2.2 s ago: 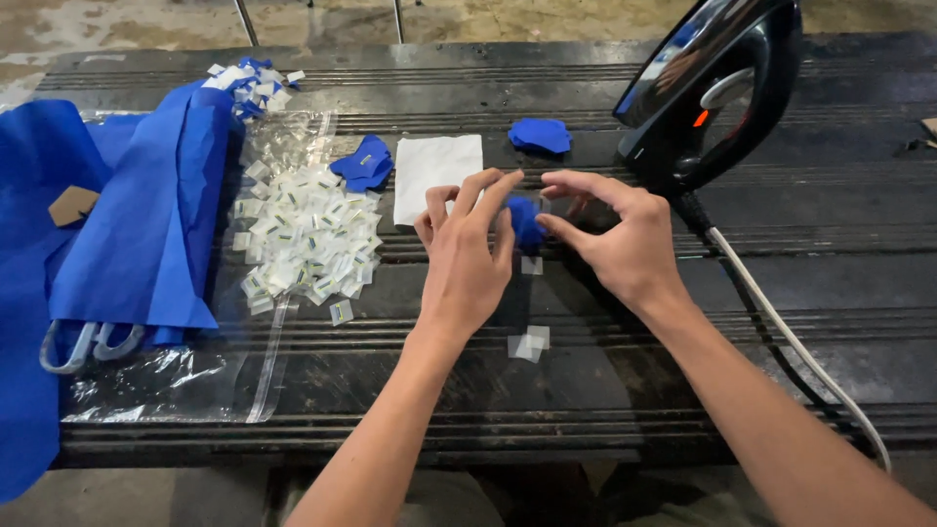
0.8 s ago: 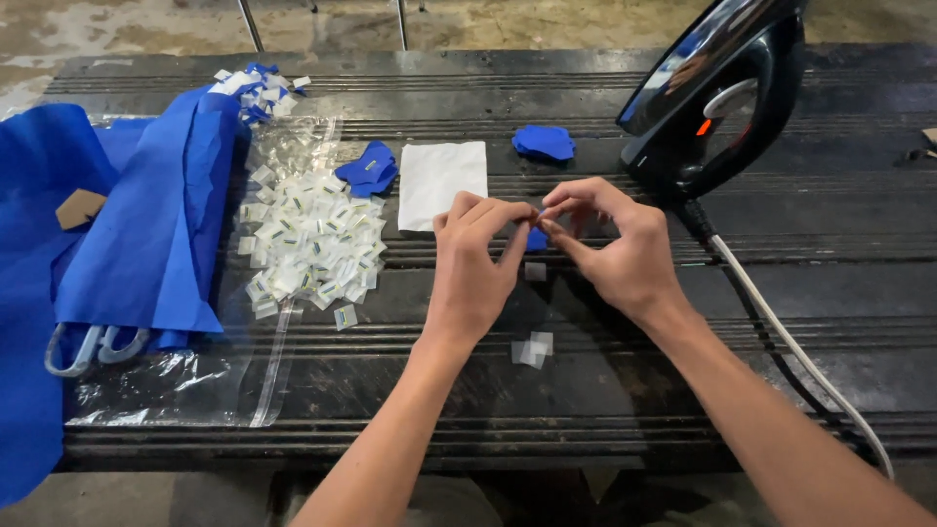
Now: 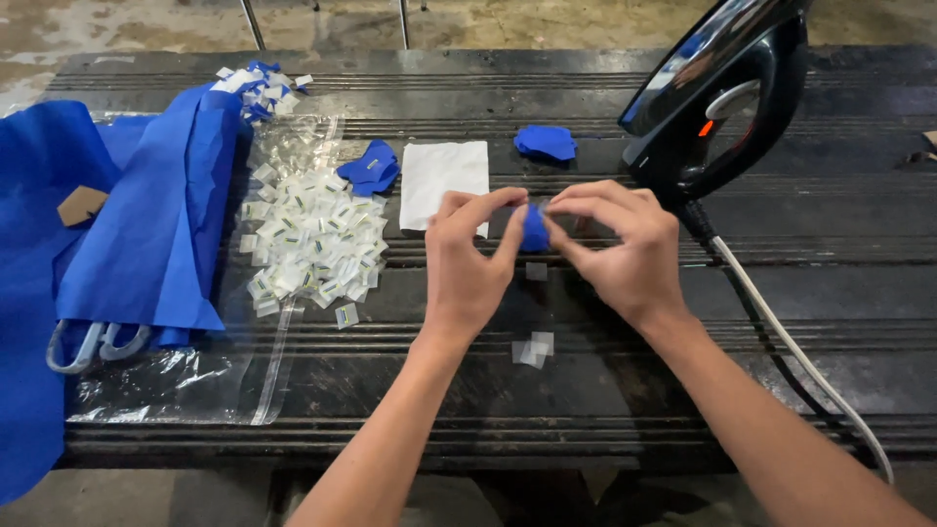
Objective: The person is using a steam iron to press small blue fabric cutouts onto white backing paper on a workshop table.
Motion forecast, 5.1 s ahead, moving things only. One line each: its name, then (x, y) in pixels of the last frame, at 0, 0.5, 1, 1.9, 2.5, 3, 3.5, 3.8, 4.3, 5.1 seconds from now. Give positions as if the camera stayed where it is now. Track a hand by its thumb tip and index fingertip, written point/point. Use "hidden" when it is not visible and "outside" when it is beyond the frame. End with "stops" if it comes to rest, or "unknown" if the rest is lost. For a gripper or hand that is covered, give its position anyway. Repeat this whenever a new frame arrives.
left hand: (520, 212)/(528, 196) (521, 234)/(517, 218) (520, 237)/(515, 220) (522, 234)/(516, 217) (521, 236)/(517, 216) (522, 238)/(518, 215) (523, 236)/(516, 214) (523, 237)/(517, 215) (520, 236)/(515, 213) (467, 245)/(467, 208)
right hand: (535, 223)/(548, 211) (537, 225)/(531, 216) (534, 229)/(531, 200) (536, 226)/(537, 195) (533, 226)/(533, 196) (533, 227)/(533, 199) (535, 226)/(533, 200) (535, 224)/(534, 195) (542, 227)/(539, 195) (564, 200)/(556, 183)

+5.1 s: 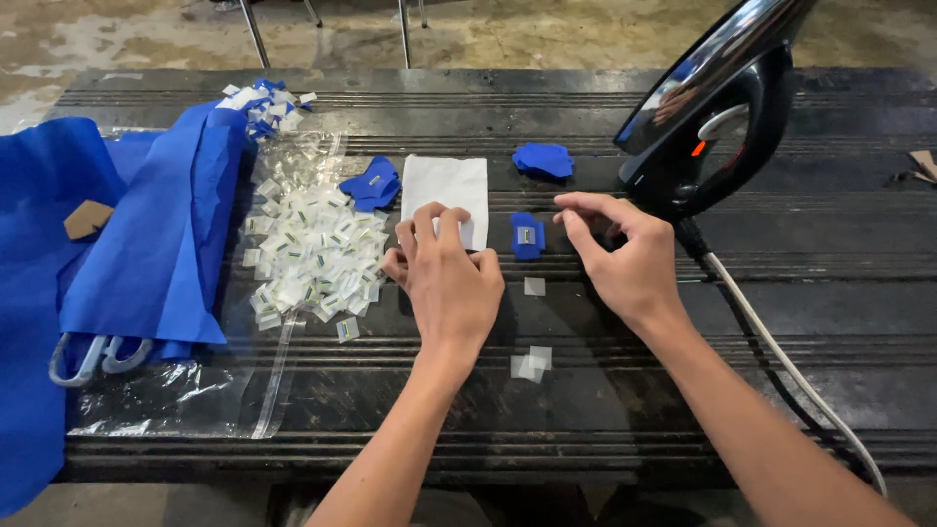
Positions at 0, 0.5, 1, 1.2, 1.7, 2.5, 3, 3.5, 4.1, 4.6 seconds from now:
white paper sheet: (445, 196) (445, 201) (451, 203) (454, 206) (520, 189) (541, 219) (531, 227) (532, 235) (528, 247) (531, 247)
left hand: (467, 260)/(467, 224) (469, 249)/(467, 223) (452, 235)/(447, 208) (440, 235)/(439, 206) (512, 223)/(512, 197) (508, 226)/(492, 187) (487, 221)/(491, 225) (482, 237)/(476, 220) (478, 239)/(485, 222) (494, 245)/(496, 230)
right hand: (562, 217)/(554, 201) (570, 219)/(553, 204) (569, 221)/(553, 206) (566, 223)/(551, 208) (567, 213)/(550, 224) (582, 206)/(585, 242) (568, 211)/(570, 209) (567, 213)/(577, 189) (561, 221)/(565, 210) (562, 229)/(561, 218)

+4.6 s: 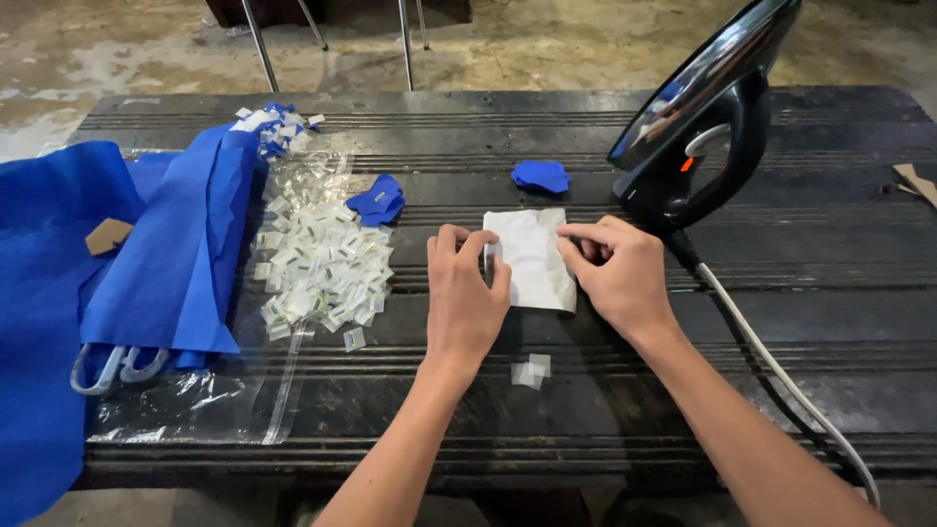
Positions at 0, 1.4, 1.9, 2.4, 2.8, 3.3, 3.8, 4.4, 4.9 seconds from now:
black electric iron: (695, 132) (695, 132) (703, 119) (641, 168) (650, 260) stops
left hand: (493, 258)/(496, 244) (485, 249)/(488, 233) (482, 244)/(483, 226) (478, 250)/(482, 227) (471, 252)/(480, 233) (479, 251)/(486, 234) (503, 254)/(498, 238) stops
right hand: (558, 242)/(557, 232) (666, 204)/(660, 203) (730, 145)/(738, 161) (639, 111)/(673, 124) (615, 187)/(658, 207) (606, 203)/(653, 215) (605, 211)/(649, 219) (603, 205)/(649, 213) (598, 207)/(647, 221)

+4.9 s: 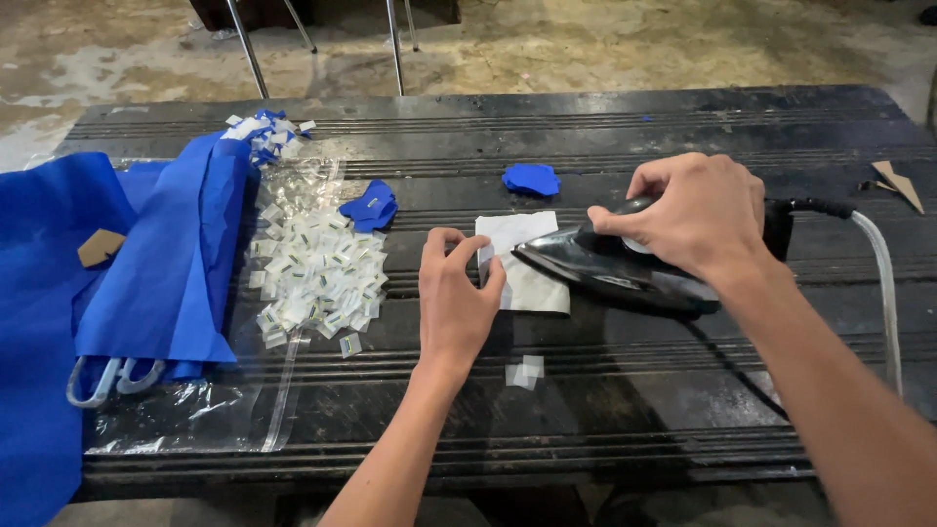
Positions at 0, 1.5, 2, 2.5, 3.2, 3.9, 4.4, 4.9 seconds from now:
black electric iron: (638, 256) (683, 144) (682, 143) stops
white paper sheet: (523, 262) (523, 262) (523, 262) (523, 262) (521, 236) (502, 215) (466, 225) (466, 224)
left hand: (495, 258)/(490, 243) (495, 258)/(490, 244) (492, 254)/(489, 232) (541, 332)/(537, 265) (499, 258)/(509, 245) (471, 239)/(485, 220) (456, 265)/(460, 257) (482, 255)/(477, 256)
right hand: (586, 210)/(634, 222) (761, 116)/(742, 136) (755, 125)/(728, 152) (601, 231)/(612, 238) (596, 233)/(584, 232) (523, 272)/(532, 264) (533, 261)/(537, 255) (524, 261)/(530, 240)

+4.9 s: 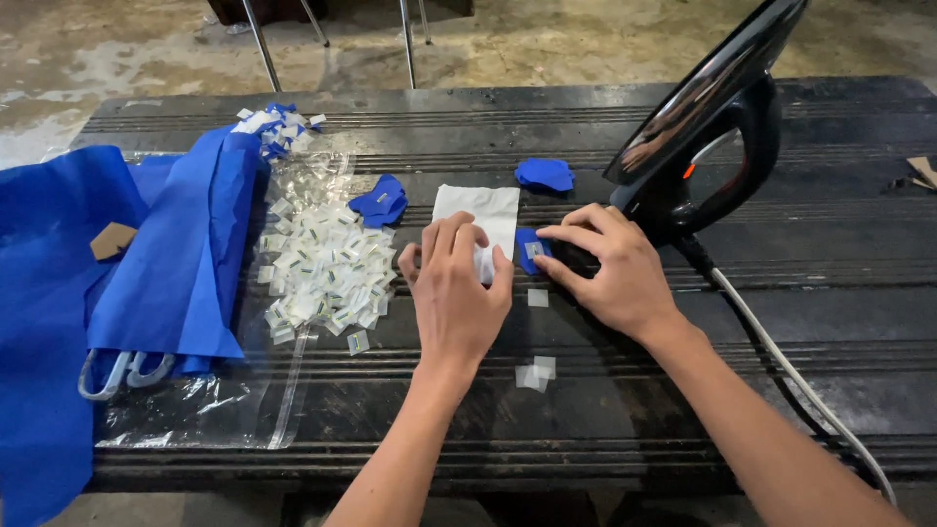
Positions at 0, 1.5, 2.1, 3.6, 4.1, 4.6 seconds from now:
small translucent label film: (534, 249) (544, 244) (547, 246) (552, 305) stops
left hand: (493, 252)/(489, 253) (533, 270)/(519, 206) (532, 270)/(522, 213) (530, 262)/(536, 249) stops
right hand: (537, 259)/(544, 237) (543, 249)/(548, 232) (555, 241)/(558, 235) (563, 256)/(547, 246) (558, 264)/(540, 251) (569, 242)/(551, 229)

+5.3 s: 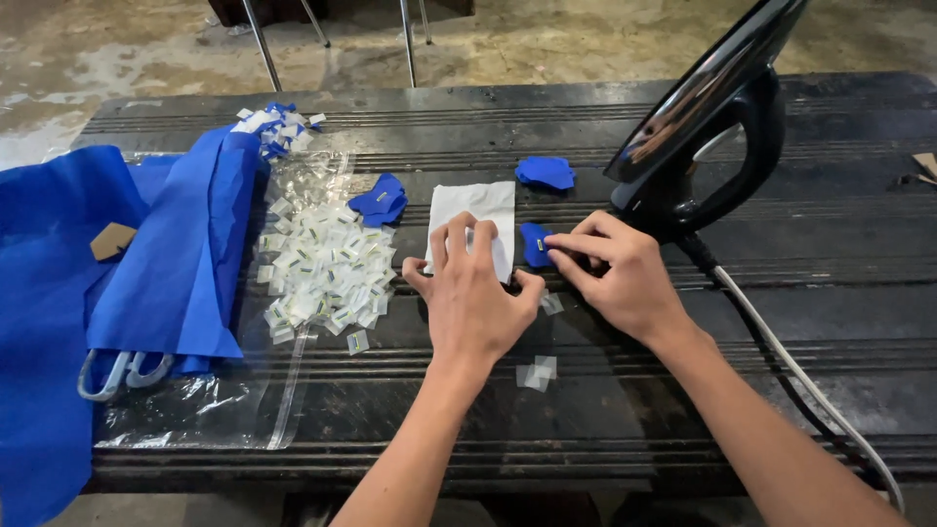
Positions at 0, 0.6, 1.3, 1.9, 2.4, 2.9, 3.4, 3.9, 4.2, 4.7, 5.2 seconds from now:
black electric iron: (698, 133) (698, 133) (698, 133) (691, 125) (667, 249) (671, 251) (671, 248) (675, 204) (673, 120) (699, 129) (696, 134)
white paper sheet: (473, 224) (531, 230) (526, 250) stops
left hand: (516, 279)/(495, 242) (559, 263)/(547, 252) (508, 253)/(501, 226) (499, 244)/(482, 211) (465, 267)/(473, 224) (500, 257)/(500, 235) (502, 261)/(501, 245) (505, 266)/(499, 245) (505, 264)/(499, 242) (502, 261)/(497, 245) (527, 297)/(532, 243)
right hand: (553, 251)/(547, 239) (583, 213)/(572, 219) (779, 144)/(831, 177) (741, 123)/(743, 141) (614, 194)/(670, 184) (606, 221)/(660, 210) (609, 217)/(662, 210) (654, 142)/(685, 165) (739, 70)/(725, 101) (767, 106)/(750, 137) (762, 110)/(740, 152)

